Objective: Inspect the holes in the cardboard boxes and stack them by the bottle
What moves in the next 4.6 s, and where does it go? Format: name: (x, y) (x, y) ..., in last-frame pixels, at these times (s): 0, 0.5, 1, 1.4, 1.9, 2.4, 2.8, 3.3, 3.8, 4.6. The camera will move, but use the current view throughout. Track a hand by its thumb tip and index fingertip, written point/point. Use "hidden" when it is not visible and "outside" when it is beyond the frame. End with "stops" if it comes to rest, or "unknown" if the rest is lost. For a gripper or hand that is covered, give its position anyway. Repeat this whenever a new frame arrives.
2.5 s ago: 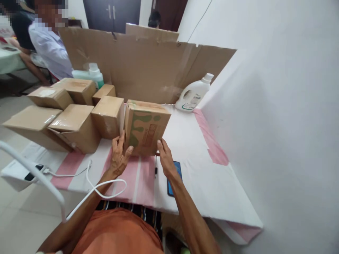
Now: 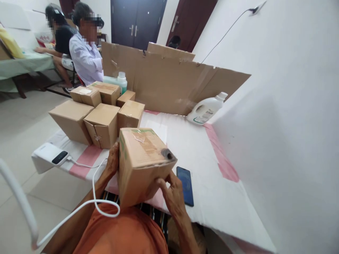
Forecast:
cardboard box with green print: (144, 165) (150, 163) (159, 208) (152, 236) (154, 223) (151, 222) (156, 236) (160, 218) (160, 227) (153, 236)
black and clear pen: (172, 166) (172, 166) (172, 166) (172, 166) (172, 166) (172, 166) (172, 166) (170, 161) (254, 201) (206, 232)
left hand: (118, 141)/(124, 150) (110, 172)/(119, 173) unknown
right hand: (156, 173)/(156, 171) (177, 159)/(163, 157) (193, 181)/(164, 160) (178, 194)/(159, 180) (178, 203)/(166, 189) (146, 189)/(161, 195) (150, 198)/(163, 198) (165, 166)/(168, 170) (232, 188)/(223, 187) (177, 213)/(171, 212)

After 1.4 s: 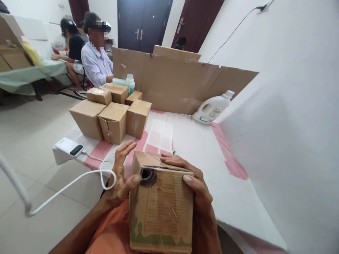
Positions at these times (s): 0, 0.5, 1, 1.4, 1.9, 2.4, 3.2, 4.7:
cardboard box with green print: (162, 205) (163, 194) (160, 196) (164, 206) (168, 194) (168, 202) (162, 206) (164, 205)
black and clear pen: (178, 159) (178, 159) (178, 159) (178, 159) (175, 157) (247, 176) (207, 199) (189, 158)
left hand: (136, 175)/(134, 149) (156, 177)/(162, 168) (153, 175)/(160, 170) (157, 179)/(162, 173) (156, 199)/(152, 160) (155, 202)/(154, 163) (163, 198)/(162, 160) (154, 187)/(150, 159)
right hand: (184, 174)/(166, 163) (183, 181)/(173, 172) (155, 171)/(168, 176) (159, 178)/(170, 178) (171, 162)/(174, 165) (230, 167)/(223, 169) (182, 186)/(178, 185) (185, 178)/(193, 180)

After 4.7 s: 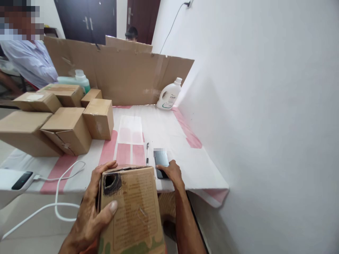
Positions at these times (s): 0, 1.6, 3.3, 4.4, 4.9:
cardboard box with green print: (131, 210) (115, 220) (168, 128) (185, 108) (182, 106)
blue-screen smartphone: (162, 163) (155, 204) (162, 159) stops
left hand: (117, 197)/(112, 165) (114, 195)/(111, 163) (151, 135)/(145, 126) (171, 118)/(169, 119) (158, 126)/(159, 128)
right hand: (158, 166)/(165, 164) (181, 188)/(140, 202) (190, 135)/(182, 132) (173, 118)/(179, 119) unknown

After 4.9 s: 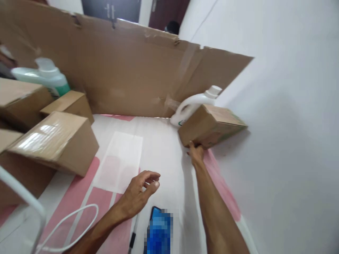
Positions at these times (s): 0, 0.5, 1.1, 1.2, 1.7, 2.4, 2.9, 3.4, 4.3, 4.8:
plain brown cardboard box with a corner hole: (59, 143) (59, 143) (75, 157) (77, 176) (81, 197) (86, 195) (83, 199) (58, 216) (81, 190) (46, 227)
left hand: (159, 182)/(161, 177) (94, 200)/(62, 182) (62, 188)/(62, 171) (56, 231)/(59, 198) (50, 236)/(58, 206) (85, 247)/(63, 212) (73, 234)/(66, 195) outside/(34, 204) (46, 191)/(66, 163) outside/(59, 198)

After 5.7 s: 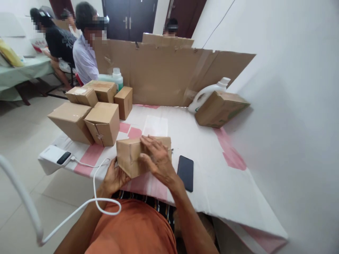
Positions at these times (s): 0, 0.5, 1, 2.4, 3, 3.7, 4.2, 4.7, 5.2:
plain brown cardboard box with a corner hole: (139, 155) (134, 157) (135, 156) (152, 182) (136, 202) (136, 201) (136, 197) stops
black and clear pen: (172, 152) (172, 152) (172, 152) (172, 152) (172, 152) (172, 152) (172, 152) (177, 158) (170, 181)
right hand: (140, 155)/(136, 137) (141, 153)/(138, 139) (177, 148)/(158, 142) (166, 173)/(164, 167) (146, 187)/(150, 176) (152, 174)/(150, 161) (162, 164)/(160, 163) (171, 159)/(171, 164) (159, 173)/(156, 172)

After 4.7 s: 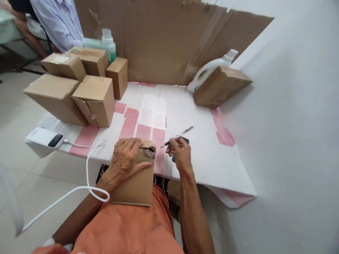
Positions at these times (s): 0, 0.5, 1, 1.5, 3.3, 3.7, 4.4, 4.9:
plain brown cardboard box with a corner hole: (135, 175) (134, 175) (135, 176) (135, 177) (132, 178) (135, 174) (134, 171) (151, 148)
black and clear pen: (177, 137) (175, 160) (188, 147) (169, 129) (166, 138) (166, 138) (166, 138) hidden
blue-screen smartphone: (180, 148) (180, 148) (180, 148) (180, 148) (164, 169) (187, 150) stops
left hand: (150, 162)/(144, 145) (150, 161)/(144, 146) (149, 161)/(144, 146) (148, 158)/(142, 143) (140, 151)/(142, 143) (140, 148)/(138, 133) (109, 166)/(115, 148) (114, 144)/(127, 137)
right hand: (169, 139)/(169, 143) (159, 152)/(157, 152) (175, 143)/(174, 148) (162, 136)/(166, 134) (173, 168)/(148, 167) (192, 147)/(185, 155) (164, 175)/(167, 157) (172, 148)/(166, 153)

